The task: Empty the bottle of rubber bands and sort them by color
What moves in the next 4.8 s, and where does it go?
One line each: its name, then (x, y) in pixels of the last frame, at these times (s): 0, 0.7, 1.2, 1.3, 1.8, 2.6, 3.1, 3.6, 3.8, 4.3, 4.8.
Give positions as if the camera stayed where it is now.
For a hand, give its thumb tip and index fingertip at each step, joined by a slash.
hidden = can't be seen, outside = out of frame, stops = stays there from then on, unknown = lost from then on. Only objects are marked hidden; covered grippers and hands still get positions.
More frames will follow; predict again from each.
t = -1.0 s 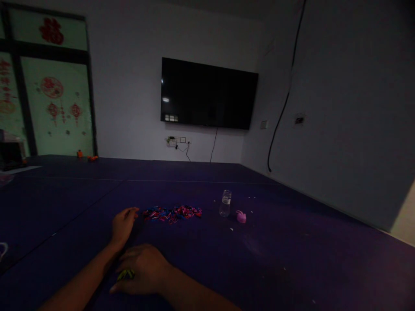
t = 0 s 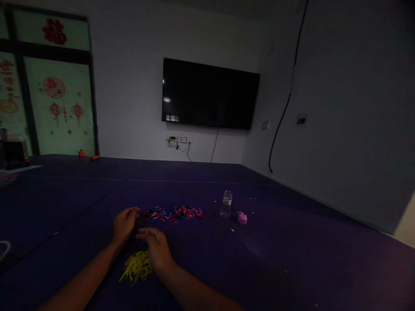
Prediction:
pile of yellow rubber bands: (137, 266) (128, 279) (127, 275) (128, 275) (129, 274) (142, 265) stops
left hand: (137, 208)/(140, 211) (136, 208)/(139, 210) (136, 208)/(140, 211) (136, 208)/(140, 210) (136, 208)/(140, 211) (146, 220)/(149, 219) stops
right hand: (145, 230)/(136, 233) (111, 299)/(111, 276) (114, 294)/(116, 275) (110, 297)/(114, 271) (110, 292)/(114, 270) (207, 214)/(202, 213) (203, 221)/(197, 219) (202, 222)/(197, 220) (203, 222)/(198, 221) (204, 220)/(198, 218) (204, 218)/(197, 215)

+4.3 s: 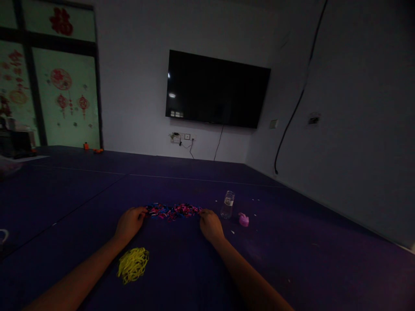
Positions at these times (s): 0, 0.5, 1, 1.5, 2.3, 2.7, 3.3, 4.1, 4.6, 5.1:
red rubber band: hidden hidden hidden (172, 248) (171, 271) stops
red rubber band: hidden hidden hidden hidden hidden (183, 239) (177, 258) (173, 265) (173, 262) (173, 262)
left hand: (142, 215)/(148, 213) (143, 215)/(150, 214) (142, 211)/(150, 211) (173, 263)/(180, 249) (174, 276)/(183, 260) (175, 289)/(169, 269) (167, 286)/(162, 267) (160, 228)/(168, 227) (165, 232)/(172, 228) (180, 252)/(167, 261)
right hand: (203, 219)/(197, 217) (203, 217)/(197, 214) (200, 220)/(194, 218) (200, 221)/(194, 220) (201, 219)/(193, 218) (187, 235)/(179, 240) (182, 240)/(179, 246) (180, 247)/(179, 255) (199, 219)/(195, 222) (196, 222)/(187, 219)

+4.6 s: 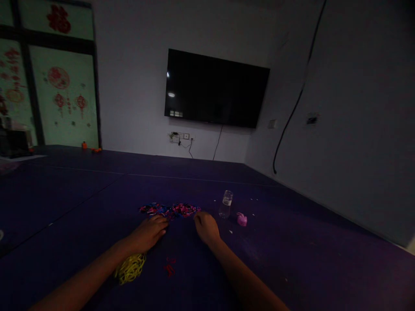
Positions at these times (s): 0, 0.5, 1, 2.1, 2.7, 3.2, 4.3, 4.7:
left hand: (164, 232)/(171, 228) (178, 252)/(165, 261) (168, 271)/(179, 271) (161, 227)/(169, 222) (155, 218)/(161, 217) (164, 225)/(170, 220) stops
right hand: (198, 219)/(193, 222) (194, 222)/(186, 218) (190, 226)/(181, 220) (187, 231)/(178, 229) (187, 230)/(178, 231) (188, 223)/(182, 220) (177, 238)/(170, 245) (182, 225)/(177, 221)

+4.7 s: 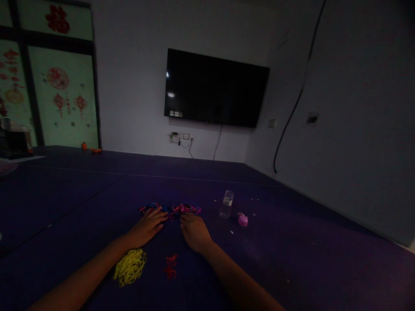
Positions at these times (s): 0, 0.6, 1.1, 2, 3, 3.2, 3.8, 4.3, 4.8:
right hand: (182, 226)/(177, 221) (172, 226)/(169, 215) (182, 216)/(180, 213) (175, 223)/(172, 221) (191, 209)/(190, 208) (182, 214)/(178, 211) (176, 223)/(170, 220) (178, 219)/(173, 219) (179, 218)/(175, 210)

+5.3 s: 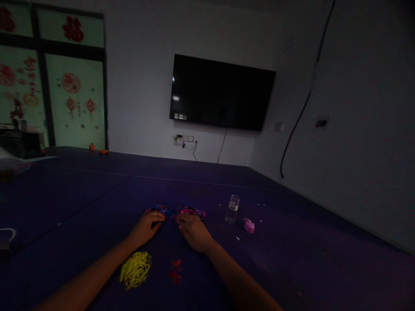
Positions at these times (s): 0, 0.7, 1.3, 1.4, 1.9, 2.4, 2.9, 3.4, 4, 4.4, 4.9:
small bunch of red rubber bands: hidden hidden hidden hidden hidden (175, 225) (175, 229) (174, 245) (174, 245) (176, 263) (175, 263)
left hand: (159, 224)/(168, 223) (161, 221)/(165, 224) (162, 221)/(165, 224) (161, 222)/(165, 225) (166, 231)/(175, 224) (165, 232)/(176, 225) (165, 234)/(175, 228) (171, 241)/(172, 246) (181, 236)/(172, 249) (180, 239)/(176, 258) (163, 211)/(162, 222)
right hand: (180, 226)/(174, 224) (179, 228)/(173, 224) (178, 230)/(171, 225) (180, 227)/(172, 224) (189, 230)/(176, 219) (187, 233)/(174, 232) (185, 235)/(174, 236) (181, 233)/(176, 241) (174, 236)/(175, 245) (178, 234)/(180, 242) (197, 219)/(191, 222)

